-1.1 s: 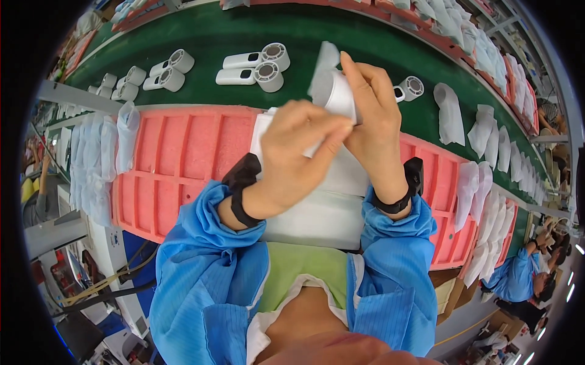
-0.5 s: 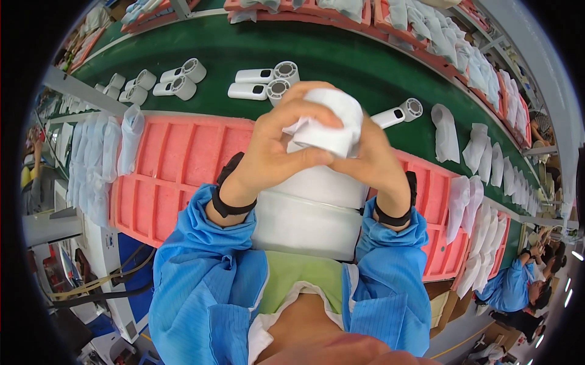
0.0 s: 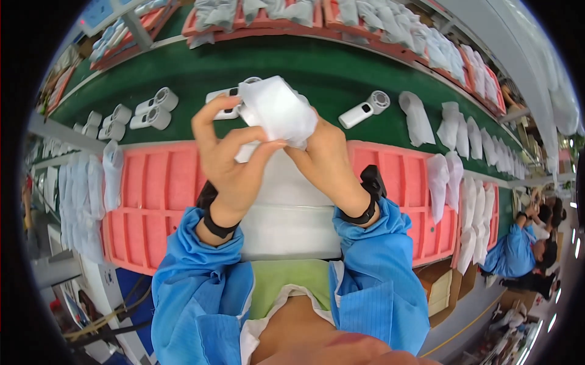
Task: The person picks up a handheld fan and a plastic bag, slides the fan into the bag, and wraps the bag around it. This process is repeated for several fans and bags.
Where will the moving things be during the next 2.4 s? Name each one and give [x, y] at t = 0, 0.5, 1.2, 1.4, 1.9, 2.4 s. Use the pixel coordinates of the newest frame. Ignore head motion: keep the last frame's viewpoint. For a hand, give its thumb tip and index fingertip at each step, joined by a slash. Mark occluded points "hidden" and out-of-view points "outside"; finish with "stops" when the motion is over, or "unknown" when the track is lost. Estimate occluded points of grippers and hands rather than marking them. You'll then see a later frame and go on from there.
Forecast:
white handheld fan: [282, 114] [294, 129] [406, 110] stops
translucent white plastic bag: [276, 111] [292, 125] [406, 110] stops
white handheld fan: [365, 109] [365, 109] [374, 112] [372, 115] [376, 140] [302, 130]
translucent white plastic bag: [283, 180] [283, 180] [283, 180] [284, 178] [275, 180] [195, 158]
left hand: [282, 142]/[263, 131] [257, 116]/[250, 109] [325, 183]/[320, 175] [326, 177]/[322, 173] [314, 152]/[311, 152] [265, 123]/[270, 121]
right hand: [286, 142]/[294, 120] [304, 158]/[314, 134] [386, 107]/[393, 89] [386, 122]/[384, 103] [394, 148]/[402, 114] [296, 137]/[278, 88]

